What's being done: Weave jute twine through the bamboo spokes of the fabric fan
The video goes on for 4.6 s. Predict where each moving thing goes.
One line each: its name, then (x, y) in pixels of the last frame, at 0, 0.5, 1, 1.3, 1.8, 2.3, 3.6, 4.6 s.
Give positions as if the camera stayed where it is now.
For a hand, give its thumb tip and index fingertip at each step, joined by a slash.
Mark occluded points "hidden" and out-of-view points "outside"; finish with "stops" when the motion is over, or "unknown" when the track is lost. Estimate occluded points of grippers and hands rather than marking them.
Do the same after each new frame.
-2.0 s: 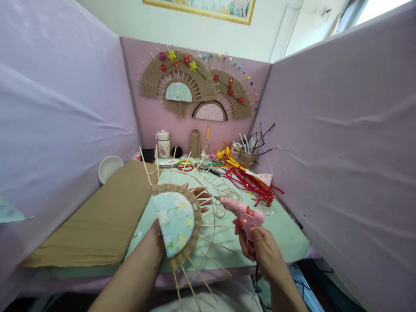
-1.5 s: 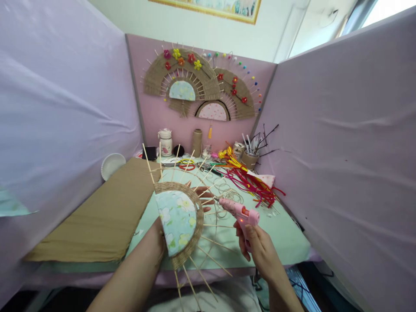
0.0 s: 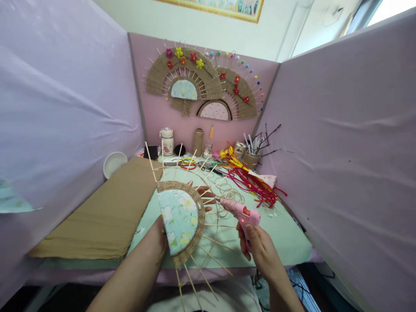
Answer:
pink hot glue gun: (243, 216) (243, 216) (280, 219) (273, 223) (275, 227) stops
loose jute twine: (228, 192) (228, 192) (228, 192) (228, 192) (228, 197) (228, 194) (231, 193) (233, 198)
right hand: (245, 222)/(238, 232) (245, 222)/(236, 229) (276, 220)/(279, 227) (270, 224)/(282, 227) (228, 202)/(228, 199) (220, 202)/(218, 200) (222, 206)/(216, 200) (250, 197)/(247, 193)

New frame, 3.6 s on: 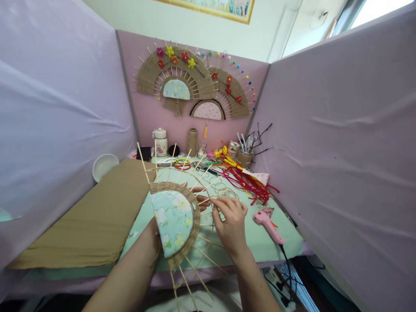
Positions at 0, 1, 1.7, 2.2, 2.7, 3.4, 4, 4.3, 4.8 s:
fabric fan with bamboo spokes: (181, 220) (181, 221) (174, 223) (167, 225) (168, 228) (175, 216) (185, 188) (177, 187) (175, 187)
loose jute twine: (222, 192) (225, 198) (220, 200) (220, 200) (220, 200) (220, 200) (221, 201) (219, 198) (227, 203)
right hand: (216, 206)/(210, 200) (243, 195)/(240, 191) (236, 195)/(227, 193) (164, 210)/(166, 191) (166, 206)/(171, 187) (182, 202)/(184, 178) (217, 185)/(219, 166) (228, 195)/(223, 190) (244, 197)/(242, 194)

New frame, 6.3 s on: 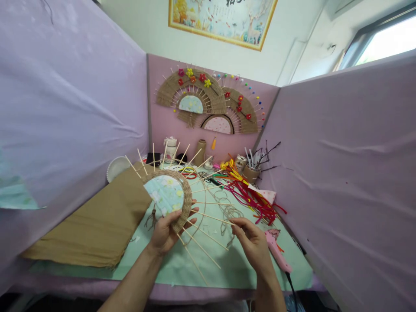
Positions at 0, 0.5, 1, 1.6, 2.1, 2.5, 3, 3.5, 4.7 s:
fabric fan with bamboo spokes: (172, 192) (171, 189) (183, 189) (151, 168) (173, 174) (168, 179) (173, 182) (171, 181) (169, 184)
loose jute twine: (229, 218) (229, 223) (222, 219) (226, 197) (210, 221) (240, 215) (241, 217) (243, 216) (242, 220)
left hand: (183, 209)/(190, 203) (185, 202)/(189, 193) (194, 197)/(207, 193) (154, 188)/(163, 180) (184, 188)/(194, 189) (184, 191)/(195, 189) (187, 195)/(201, 192) (188, 195)/(201, 191) (182, 190)/(203, 192)
right hand: (233, 225)/(230, 223) (234, 225)/(232, 224) (218, 225)/(215, 223) (242, 181)/(241, 184) (218, 204)/(214, 189) (205, 220)/(200, 216) (206, 230)/(201, 235) (237, 226)/(235, 233) (202, 236)/(198, 242)

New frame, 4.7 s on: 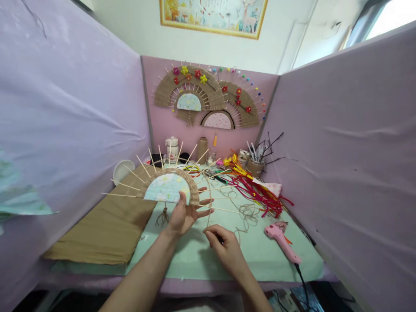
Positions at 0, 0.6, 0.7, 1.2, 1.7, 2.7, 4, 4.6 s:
fabric fan with bamboo spokes: (171, 183) (178, 183) (179, 183) (187, 188) (187, 190) (189, 188) (207, 199) (204, 202)
left hand: (184, 189)/(205, 189) (196, 193)/(210, 194) (196, 192)/(212, 196) (204, 200)/(219, 205) (207, 209)/(217, 207) (204, 209)/(216, 210) (210, 227)/(228, 219) (204, 226)/(222, 221)
right hand: (207, 232)/(204, 237) (239, 218)/(236, 221) (238, 221)/(235, 224) (223, 214)/(219, 217) (224, 216)/(221, 218) (248, 220)/(246, 224) (245, 219)/(243, 224) (252, 222)/(248, 221)

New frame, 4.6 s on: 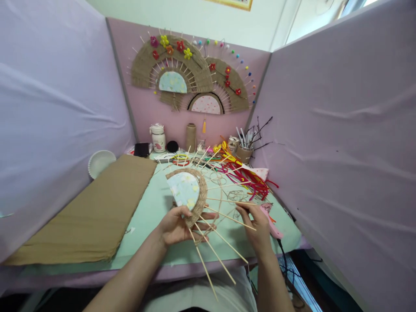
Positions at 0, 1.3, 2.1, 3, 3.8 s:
fabric fan with bamboo spokes: (190, 191) (185, 195) (181, 198) (181, 205) (181, 210)
loose jute twine: (229, 196) (221, 187) (218, 183) (222, 189) (221, 188)
left hand: (191, 215)/(209, 208) (176, 226)/(194, 221) (167, 204)/(179, 229) (165, 215)/(169, 239) (160, 223)/(162, 250)
right hand: (239, 207)/(236, 206) (229, 198)/(230, 203) (228, 202)/(227, 206) (241, 200)/(242, 205) (225, 195)/(224, 199)

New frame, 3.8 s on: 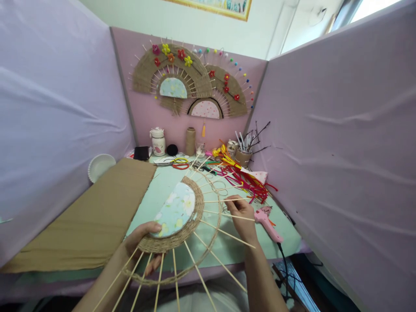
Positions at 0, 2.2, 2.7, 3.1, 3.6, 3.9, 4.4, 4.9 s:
fabric fan with bamboo spokes: (181, 214) (202, 206) (195, 206) (183, 207) (141, 225) (133, 232) (139, 235) (179, 227)
loose jute twine: (221, 192) hidden (211, 177) (206, 189) (202, 188) (203, 190) (204, 192) (202, 188)
left hand: (160, 228)/(163, 255) (186, 212)/(186, 218) (196, 178)/(194, 182) (182, 174)/(185, 177) (159, 186)/(162, 190) (154, 193)/(157, 197) (162, 195)/(166, 197) (187, 191)/(190, 195)

